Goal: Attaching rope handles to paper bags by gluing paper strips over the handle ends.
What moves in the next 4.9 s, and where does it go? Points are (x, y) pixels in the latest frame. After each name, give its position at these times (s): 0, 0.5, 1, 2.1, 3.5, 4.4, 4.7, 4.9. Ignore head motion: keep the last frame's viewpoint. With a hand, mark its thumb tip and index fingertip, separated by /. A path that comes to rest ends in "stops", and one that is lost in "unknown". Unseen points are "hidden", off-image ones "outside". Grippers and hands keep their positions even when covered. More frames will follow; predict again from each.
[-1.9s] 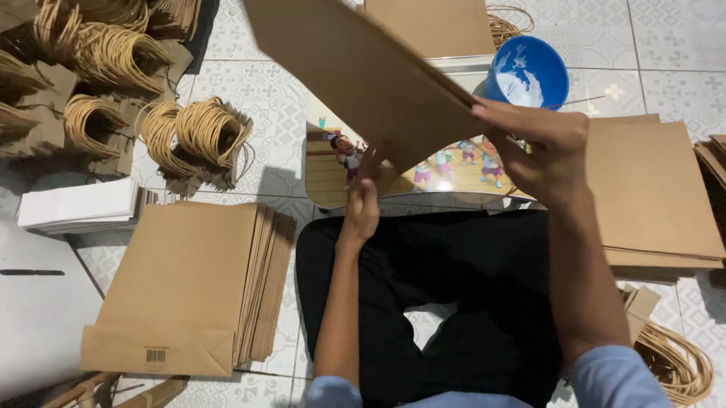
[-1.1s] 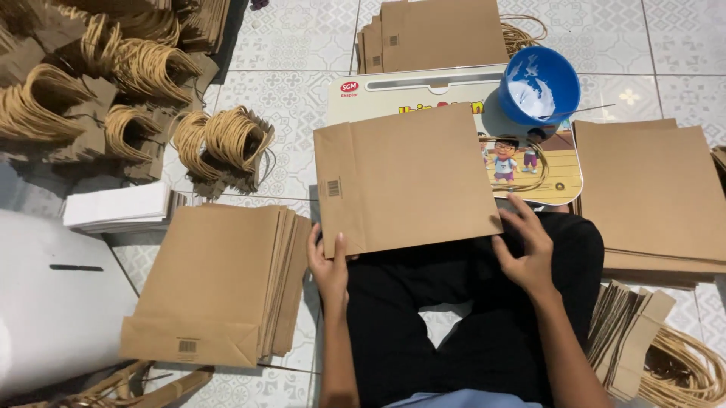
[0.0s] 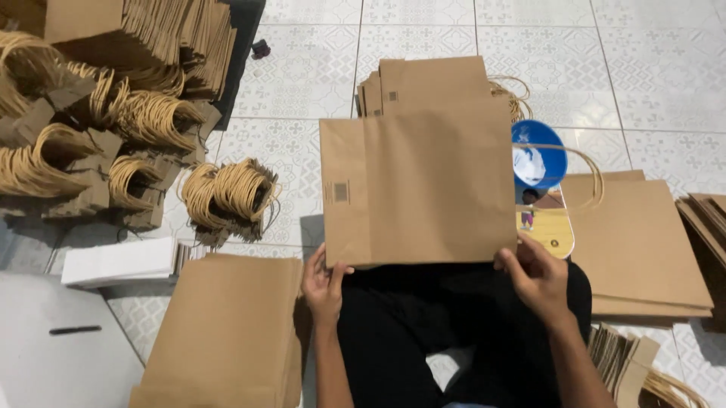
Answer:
brown paper bag with rope handles: (417, 187) (444, 51) (456, 111) stops
brown paper bag without handles: (635, 244) (635, 244) (635, 244) (635, 244) (698, 264) (539, 216) (457, 185) (419, 193)
left hand: (343, 263)/(323, 245) (375, 115)/(357, 101) (402, 150)/(393, 140) (624, 284)/(616, 273) (635, 261)/(660, 258) (442, 224)/(414, 207) (398, 198)/(357, 171) (407, 227)/(379, 202)
right hand: (497, 253)/(511, 232) (511, 101)/(527, 88) (480, 145)/(486, 125) (594, 289)/(608, 278) outside (596, 268)/(647, 249) (526, 216)/(543, 199) (475, 216)/(481, 201)

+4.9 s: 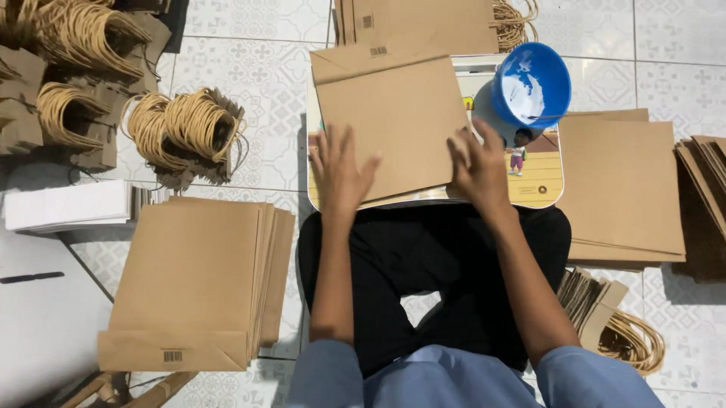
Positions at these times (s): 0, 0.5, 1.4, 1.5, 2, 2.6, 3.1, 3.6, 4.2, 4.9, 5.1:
brown paper bag without handles: (389, 121) (397, 108) (404, 109) stops
rope handle with paper strip: hidden hidden hidden hidden hidden hidden hidden (613, 282) (462, 175) (407, 147) (404, 149)
rope handle with paper strip: hidden hidden hidden hidden hidden hidden hidden hidden (454, 186) (407, 150) (404, 152)
left hand: (380, 159)/(351, 131) (390, 161)/(371, 139) (479, 209)/(476, 212) (506, 238)/(509, 236) (592, 309)/(604, 303) (590, 316)/(591, 309) (603, 317)/(601, 309) (616, 294)/(607, 288) (460, 184)/(443, 163) (389, 164)/(375, 140) (387, 169)/(375, 146)
right hand: (451, 147)/(458, 132) (448, 157)/(451, 140) (545, 228)/(551, 226) (592, 261)/(597, 259) (599, 329)/(629, 328) (595, 326)/(621, 326) (625, 334)/(647, 337) (609, 303)/(626, 304) (494, 210)/(500, 207) (448, 156)/(441, 148) (445, 151)/(438, 143)

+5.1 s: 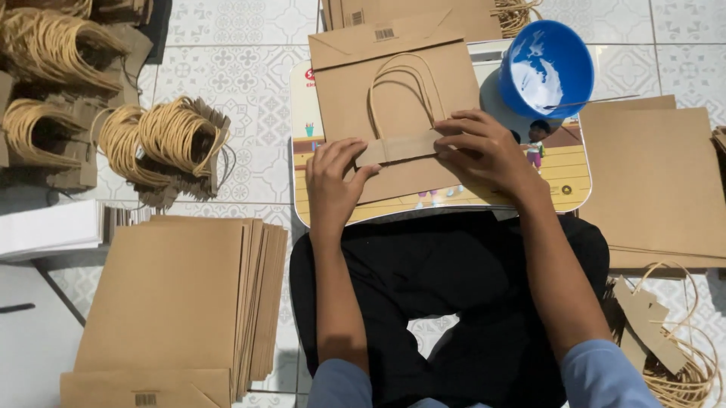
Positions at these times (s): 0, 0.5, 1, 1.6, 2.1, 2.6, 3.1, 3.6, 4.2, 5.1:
rope handle with paper strip: (399, 147) (400, 143) (404, 143) (419, 140) (419, 140) (419, 140) (419, 140) (421, 137) (414, 137) (464, 127)
thin glue stick: (590, 102) (590, 102) (590, 102) (590, 102) (576, 127) (591, 92) (593, 101) (587, 101) (592, 87) (614, 89)
left hand: (382, 169)/(368, 145) (377, 165)/(365, 132) (371, 161)/(373, 142) (370, 164)/(374, 143) (370, 164)/(374, 144) (372, 164)/(376, 145) (373, 165)/(375, 146) (376, 164)/(374, 140) (371, 160)/(366, 146) (421, 166)/(413, 140)
right hand: (444, 147)/(435, 138) (444, 155)/(433, 153) (446, 152)/(438, 144) (619, 92)/(673, 68) (568, 129)/(579, 118) (599, 94)/(609, 86) (586, 98)/(598, 84) (600, 94)/(612, 82) (599, 83)/(614, 76) (645, 84)/(651, 81)

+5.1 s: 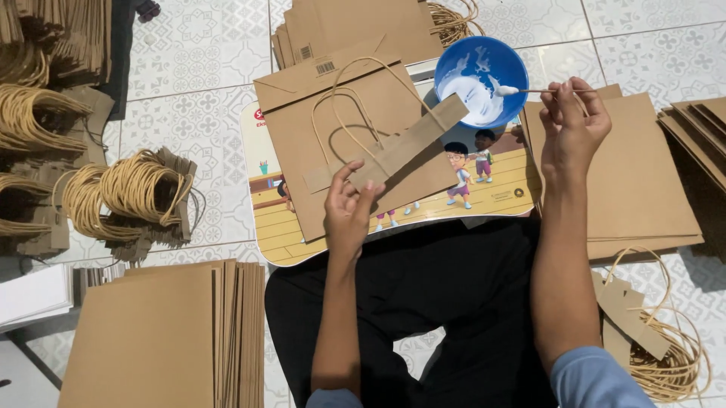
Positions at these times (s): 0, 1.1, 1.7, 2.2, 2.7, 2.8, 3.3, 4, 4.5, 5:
thin glue stick: (542, 91) (552, 90) (552, 90) (480, 116) (443, 136) (442, 137) (447, 133) (456, 128) (460, 126) (465, 123)
right hand: (566, 85)/(573, 80) (575, 84)/(580, 83) (574, 85)/(580, 82) (503, 102)/(507, 95) (458, 124)/(463, 114) (455, 124)/(461, 114) (463, 121)/(469, 112) (470, 117)/(479, 107) (474, 115)/(483, 106) (480, 111)/(491, 105)

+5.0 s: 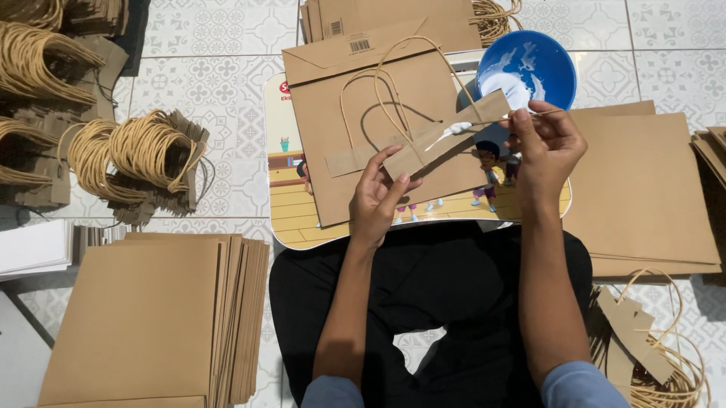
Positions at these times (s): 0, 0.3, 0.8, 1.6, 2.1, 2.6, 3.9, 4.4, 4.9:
thin glue stick: (501, 120) (507, 117) (520, 117) (469, 139) (468, 139) (464, 140) (464, 142) (463, 146) (483, 139)
right hand: (521, 109)/(532, 104) (529, 106)/(541, 103) (539, 110)/(552, 103) (485, 129)/(498, 121) (486, 130)/(498, 124) (480, 133)/(495, 128) (479, 136)/(494, 127) (474, 141)/(493, 132) (500, 132)/(518, 124)

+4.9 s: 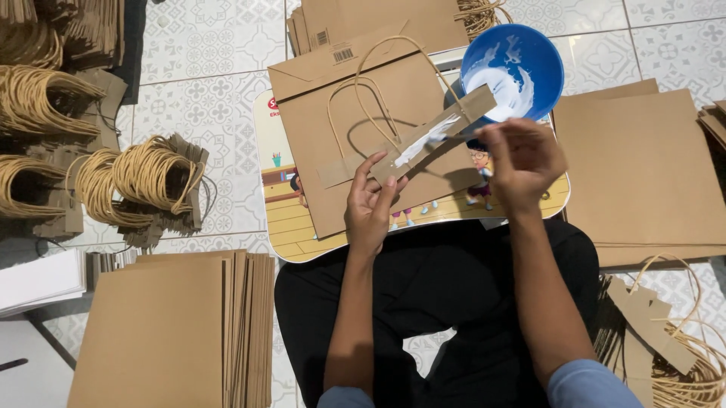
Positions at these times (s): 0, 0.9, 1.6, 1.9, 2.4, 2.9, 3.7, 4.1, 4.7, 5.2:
thin glue stick: (470, 136) (501, 119) (533, 85) (521, 99) (563, 95) (517, 110) (509, 110) (502, 115) (519, 108) (516, 111)
right hand: (486, 127)/(502, 117) (507, 118)/(522, 118) (527, 83)/(534, 83) (517, 98)/(526, 92) (582, 92)/(595, 86) (533, 104)/(550, 96) (517, 110)/(532, 110) (507, 115)/(523, 119) (532, 107)/(547, 110) (534, 108)/(549, 113)

